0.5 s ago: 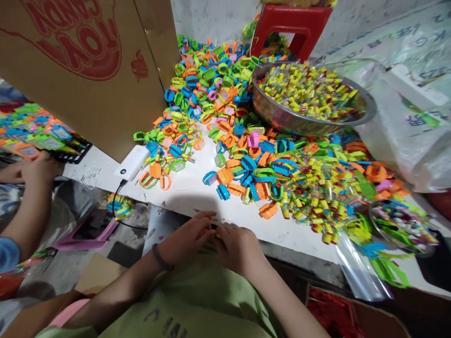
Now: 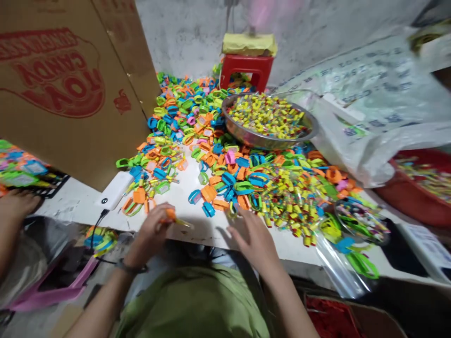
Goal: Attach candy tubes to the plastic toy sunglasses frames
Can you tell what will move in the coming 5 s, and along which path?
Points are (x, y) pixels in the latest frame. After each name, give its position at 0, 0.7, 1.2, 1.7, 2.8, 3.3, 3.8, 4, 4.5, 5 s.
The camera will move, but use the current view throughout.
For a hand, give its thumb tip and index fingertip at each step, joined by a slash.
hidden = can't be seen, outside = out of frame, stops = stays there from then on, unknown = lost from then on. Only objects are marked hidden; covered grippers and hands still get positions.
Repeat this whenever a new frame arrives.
orange plastic toy frame: (168, 217) (149, 177) hidden hidden hidden hidden hidden hidden hidden hidden
blue plastic toy frame: (195, 196) (195, 196) (195, 204) (203, 223) (201, 236) (198, 244) (200, 239) stops
candy tube with yellow cap: hidden (265, 210) (238, 231) (208, 236) (214, 237) (211, 245) (215, 243) (217, 241) stops
left hand: (169, 218)/(173, 220) (160, 182)/(160, 175) (199, 207)/(201, 205) (197, 217)/(200, 216) (210, 244)/(207, 228) (207, 249)/(207, 240) (209, 246)/(208, 229) stops
right hand: (231, 227)/(235, 206) (259, 208)/(257, 204) (241, 229)/(241, 230) (206, 238)/(209, 236) (217, 238)/(213, 237) (210, 255)/(212, 267) (219, 247)/(215, 242) (218, 245)/(216, 240) (217, 247)/(213, 246) (219, 244)/(215, 243)

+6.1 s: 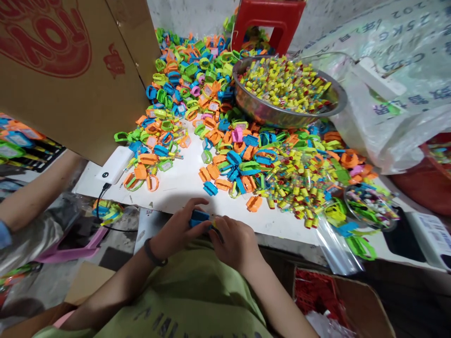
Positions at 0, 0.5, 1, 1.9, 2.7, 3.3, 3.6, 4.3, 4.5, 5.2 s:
blue plastic toy frame: (199, 218) (201, 225) (208, 239) hidden (186, 148) stops
candy tube with yellow cap: (214, 223) (217, 230) (224, 240) hidden hidden hidden hidden hidden hidden hidden
blue plastic toy frame: (210, 189) (210, 189) (210, 189) (210, 189) (210, 211) (215, 208) (211, 214) (208, 219) (208, 219) (203, 223)
candy tube with yellow cap: hidden hidden hidden (272, 201) (232, 215) (235, 214) (234, 212) (228, 220) (228, 221) (217, 231)
left hand: (208, 222)/(207, 204) (209, 233)/(208, 211) (217, 247)/(215, 222) (204, 195)/(207, 180) (208, 202)/(207, 201) (216, 214)/(216, 198) (221, 224)/(210, 208) (219, 230)/(216, 208) (219, 230)/(216, 209) (213, 226)/(210, 211)
right hand: (215, 226)/(214, 230) (214, 231)/(215, 234) (223, 235)/(224, 245) (269, 203)/(269, 198) (233, 218)/(227, 211) (226, 211)/(223, 207) (236, 212)/(229, 204) (232, 222)/(226, 216) (232, 223)/(226, 217) (217, 232)/(216, 233)

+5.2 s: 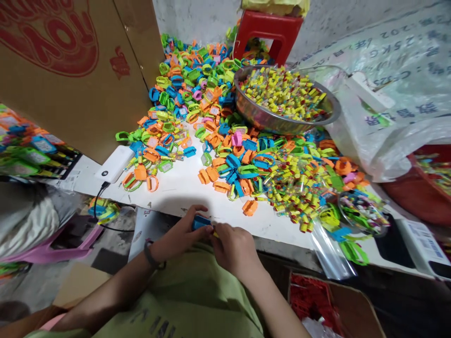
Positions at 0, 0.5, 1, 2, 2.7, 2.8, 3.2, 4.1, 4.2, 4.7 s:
blue plastic toy frame: (202, 223) (164, 139) hidden hidden hidden hidden hidden hidden hidden hidden
left hand: (211, 227)/(208, 212) (177, 158)/(176, 145) (188, 153)/(188, 149) (220, 130)/(218, 134) (215, 143)/(216, 136) (211, 150)/(210, 142) (216, 163)/(216, 147) (208, 161)/(205, 153) stops
right hand: (215, 233)/(214, 234) (263, 206)/(265, 200) (262, 209)/(263, 204) (262, 208)/(258, 199) (262, 207)/(257, 202) (261, 207)/(257, 202) (260, 206)/(256, 201) (263, 208)/(263, 206) (263, 209)/(262, 208) (262, 212)/(261, 210)

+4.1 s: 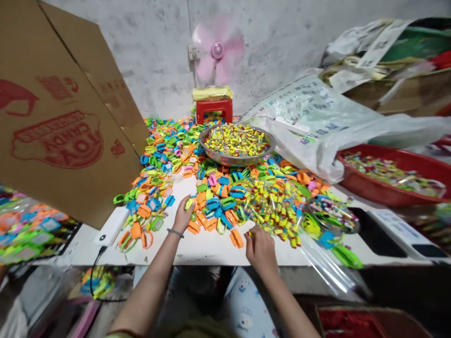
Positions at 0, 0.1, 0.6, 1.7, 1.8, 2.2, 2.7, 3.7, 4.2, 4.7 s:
candy tube with yellow cap: (249, 234) (249, 236) (249, 238) (252, 237) (252, 236) (250, 236) (251, 235) (222, 248) (217, 247) (217, 248)
orange plastic toy frame: hidden hidden hidden hidden hidden (189, 204) (186, 213) (206, 241) (206, 245) (207, 245)
left hand: (194, 203)/(191, 196) (194, 203)/(191, 197) (196, 204)/(193, 197) (197, 209)/(194, 202) (197, 207)/(194, 201) (194, 205)/(192, 199) (191, 216)/(187, 208) (215, 252)/(211, 239) stops
right hand: (250, 235)/(249, 233) (250, 236)/(249, 235) (250, 239)/(249, 237) (248, 239)/(247, 235) (248, 239)/(247, 235) (248, 238)/(247, 235) (247, 237)/(246, 235) (221, 251)/(219, 248) (220, 249)/(217, 248) (218, 251)/(216, 250)

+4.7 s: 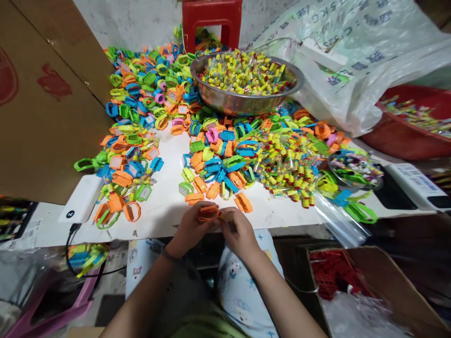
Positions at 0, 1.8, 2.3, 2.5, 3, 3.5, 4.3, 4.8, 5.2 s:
green plastic toy frame: (144, 192) (144, 192) (144, 192) (144, 192) (144, 192) (144, 192) (144, 192) (159, 198) (187, 190)
orange toy frame with white label: hidden hidden hidden hidden hidden hidden (105, 144) (108, 140) (110, 136)
right hand: (222, 219)/(220, 219) (224, 228)/(217, 224) (226, 225)/(219, 223) (227, 225)/(220, 222) (225, 224)/(220, 222) (228, 223)/(224, 223) (230, 222)/(225, 224) (230, 221)/(225, 224) (236, 221)/(229, 221)

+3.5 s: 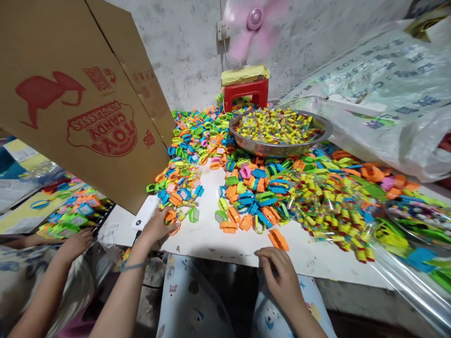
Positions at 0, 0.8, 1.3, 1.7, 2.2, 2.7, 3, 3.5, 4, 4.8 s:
green plastic toy frame: (194, 215) (194, 215) (201, 219) (222, 217) stops
orange plastic toy frame: (229, 226) (229, 226) (229, 226) (229, 226) (231, 227) (239, 239) (234, 237) (232, 237) (233, 242) (235, 245)
candy tube with yellow cap: hidden hidden hidden hidden hidden hidden hidden (272, 236) (250, 252) (248, 254)
left hand: (179, 223)/(174, 211) (170, 176)/(158, 162) (206, 221)/(207, 218) (186, 186)/(179, 171) (231, 228)/(233, 223) (242, 246)/(240, 244) (238, 246)/(234, 226) (240, 245)/(228, 226) (244, 255)/(231, 236) (246, 258)/(235, 234)
right hand: (263, 256)/(258, 255) (265, 256)/(260, 256) (264, 255)/(259, 256) (271, 255)/(263, 255) (286, 243)/(279, 231) (280, 228)/(281, 224) (277, 227)/(279, 228) (272, 242)/(268, 232) (251, 254)/(248, 248) (249, 258)/(244, 252)

